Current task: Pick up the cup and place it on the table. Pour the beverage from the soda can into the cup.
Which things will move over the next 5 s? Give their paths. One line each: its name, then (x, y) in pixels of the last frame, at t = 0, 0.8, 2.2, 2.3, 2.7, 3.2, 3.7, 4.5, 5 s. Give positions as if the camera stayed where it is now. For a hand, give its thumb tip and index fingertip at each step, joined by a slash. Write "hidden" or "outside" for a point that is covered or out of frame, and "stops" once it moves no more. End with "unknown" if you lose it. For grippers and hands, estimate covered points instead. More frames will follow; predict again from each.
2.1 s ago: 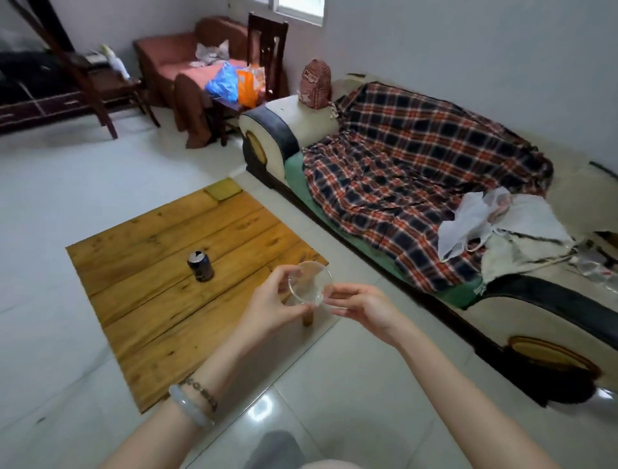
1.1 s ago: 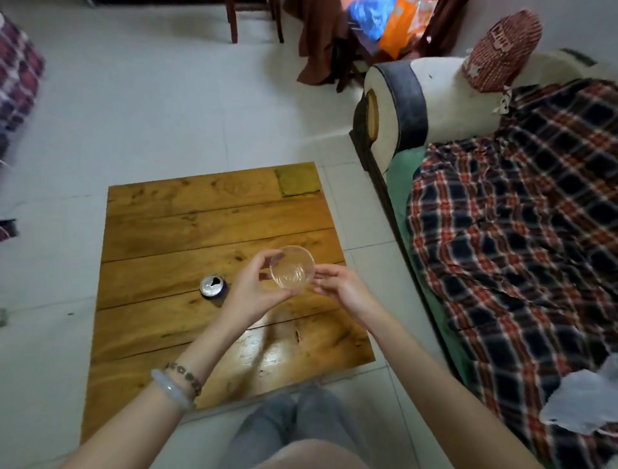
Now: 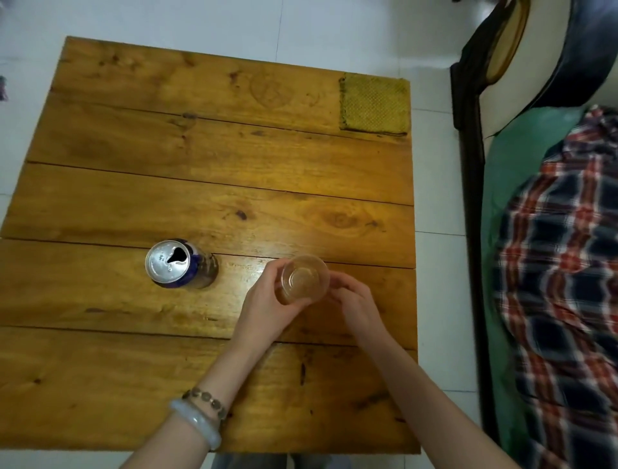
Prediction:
blue Pepsi soda can: (176, 265) (176, 265) (185, 260) (181, 257) (200, 251) (392, 259) (409, 264) (354, 279) (351, 276)
left hand: (312, 303)/(295, 264) (221, 333)/(185, 263) (169, 298)/(144, 250) (161, 298)/(132, 245) (172, 319)/(135, 241) (319, 349)/(345, 271) (376, 302)/(375, 265) (317, 311)/(348, 294) (318, 314)/(344, 293)
right hand: (332, 293)/(315, 276) (269, 281)/(246, 253) (165, 296)/(193, 245) (158, 299)/(192, 239) (143, 297)/(226, 210) (335, 310)/(395, 197) (387, 303)/(397, 227) (346, 321)/(335, 258) (347, 318)/(332, 258)

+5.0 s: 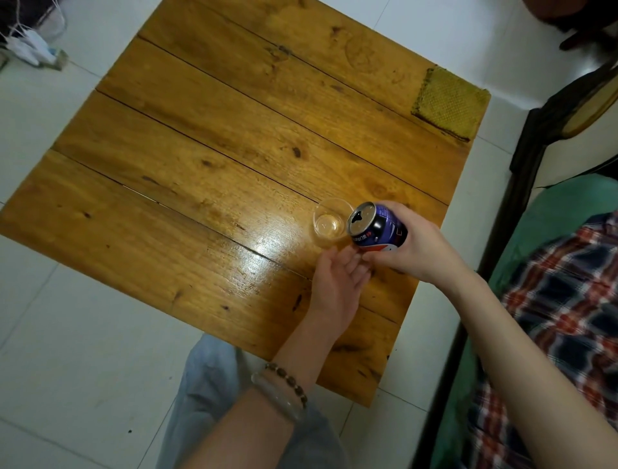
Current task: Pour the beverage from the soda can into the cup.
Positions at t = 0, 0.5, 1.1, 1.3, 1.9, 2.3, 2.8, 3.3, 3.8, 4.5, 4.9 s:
blue Pepsi soda can: (378, 227) (377, 224) (379, 221) (381, 219) (387, 215) (397, 209) (400, 213) (406, 212) stops
left hand: (335, 250)/(362, 246) (339, 247)/(367, 241) (340, 242)/(368, 237) (343, 241)/(371, 234) (348, 238)/(376, 233) (351, 234)/(379, 229) (363, 242)/(390, 231) (365, 243)/(389, 234) (367, 246)/(390, 238) (368, 245)/(392, 238) (369, 244)/(396, 238)
right hand: (361, 258)/(369, 205) (363, 253)/(369, 200) (365, 249)/(371, 194) (367, 248)/(372, 192) (372, 244)/(376, 187) (381, 242)/(383, 180) (387, 245)/(387, 181) (392, 246)/(390, 183) (399, 247)/(395, 182) (399, 246)/(396, 181) (398, 248)/(398, 186)

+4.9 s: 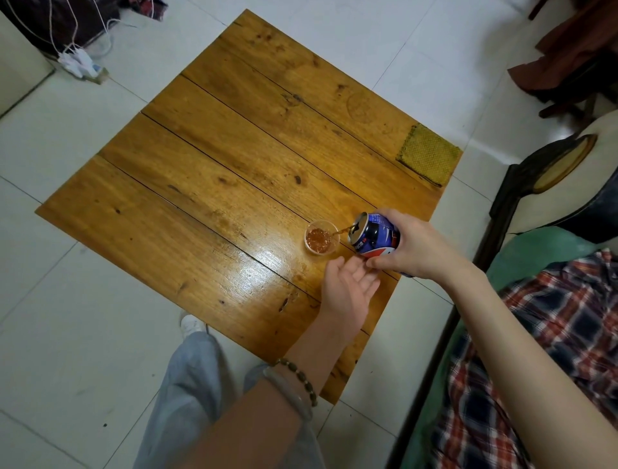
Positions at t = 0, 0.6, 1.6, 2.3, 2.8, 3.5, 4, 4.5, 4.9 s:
blue Pepsi soda can: (376, 236) (364, 242) (370, 234) (374, 226) (369, 226) (371, 225) (368, 227) (370, 231) (372, 231)
right hand: (365, 262)/(370, 215) (352, 266)/(359, 222) (360, 259)/(366, 210) (362, 253)/(367, 204) (359, 253)/(363, 204) (361, 252)/(366, 202) (359, 254)/(363, 203) (360, 258)/(365, 208) (362, 257)/(366, 209)

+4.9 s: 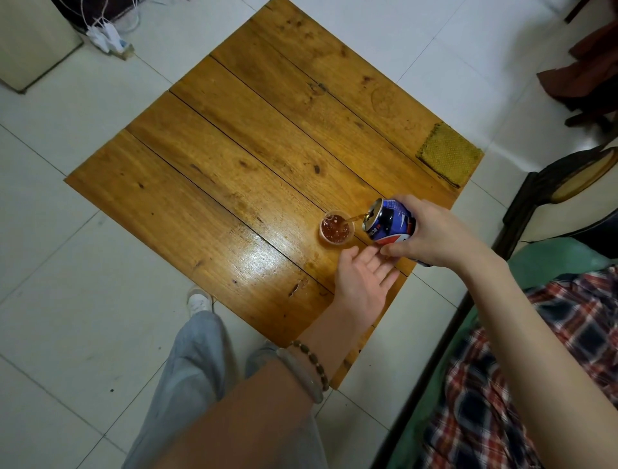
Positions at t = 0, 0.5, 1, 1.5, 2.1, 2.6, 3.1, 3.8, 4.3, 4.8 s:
blue Pepsi soda can: (390, 223) (387, 224) (386, 222) (385, 222) (378, 210) (302, 178) (286, 184) (284, 189) stops
left hand: (359, 247)/(382, 247) (355, 248)/(379, 248) (354, 247)/(379, 245) (353, 245)/(376, 246) (338, 235)/(359, 227) (262, 191)/(283, 177) (248, 182)/(268, 178) (249, 189)/(269, 185) (273, 215)/(266, 177) (290, 209)/(275, 179)
right hand: (378, 248)/(385, 202) (374, 249)/(383, 201) (374, 247)/(382, 200) (372, 247)/(383, 200) (358, 233)/(371, 183) (279, 194)/(307, 151) (266, 199)/(292, 175) (264, 201)/(292, 178) (291, 232)/(299, 203) (295, 228)/(298, 209)

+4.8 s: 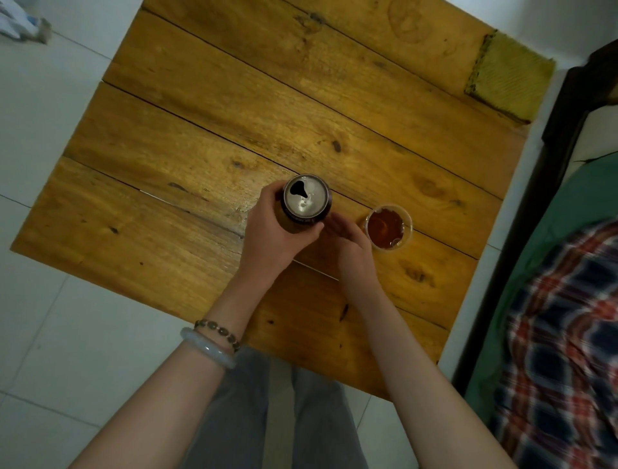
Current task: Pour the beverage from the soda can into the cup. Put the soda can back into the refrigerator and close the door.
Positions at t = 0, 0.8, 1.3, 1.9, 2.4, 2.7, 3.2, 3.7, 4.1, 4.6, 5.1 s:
blue Pepsi soda can: (305, 202) (76, 455) hidden hidden hidden hidden hidden hidden hidden hidden hidden
left hand: (322, 222)/(292, 184) outside unknown
right hand: (331, 240)/(328, 212) (281, 334)/(230, 351) unknown

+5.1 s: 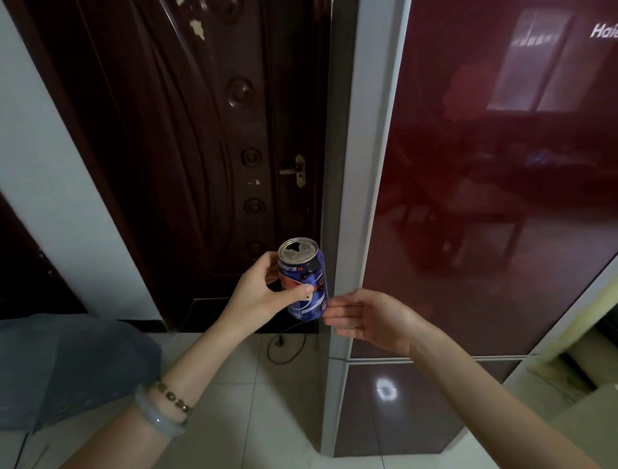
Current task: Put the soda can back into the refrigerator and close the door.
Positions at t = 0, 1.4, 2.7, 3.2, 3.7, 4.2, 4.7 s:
blue Pepsi soda can: (302, 278) (261, 284) outside outside outside outside outside
dark red upper refrigerator door: (483, 189) (523, 195) outside outside outside outside outside
left hand: (312, 290)/(298, 260) (269, 299)/(261, 267) unknown
right hand: (343, 299)/(326, 305) (358, 284)/(362, 277) outside unknown

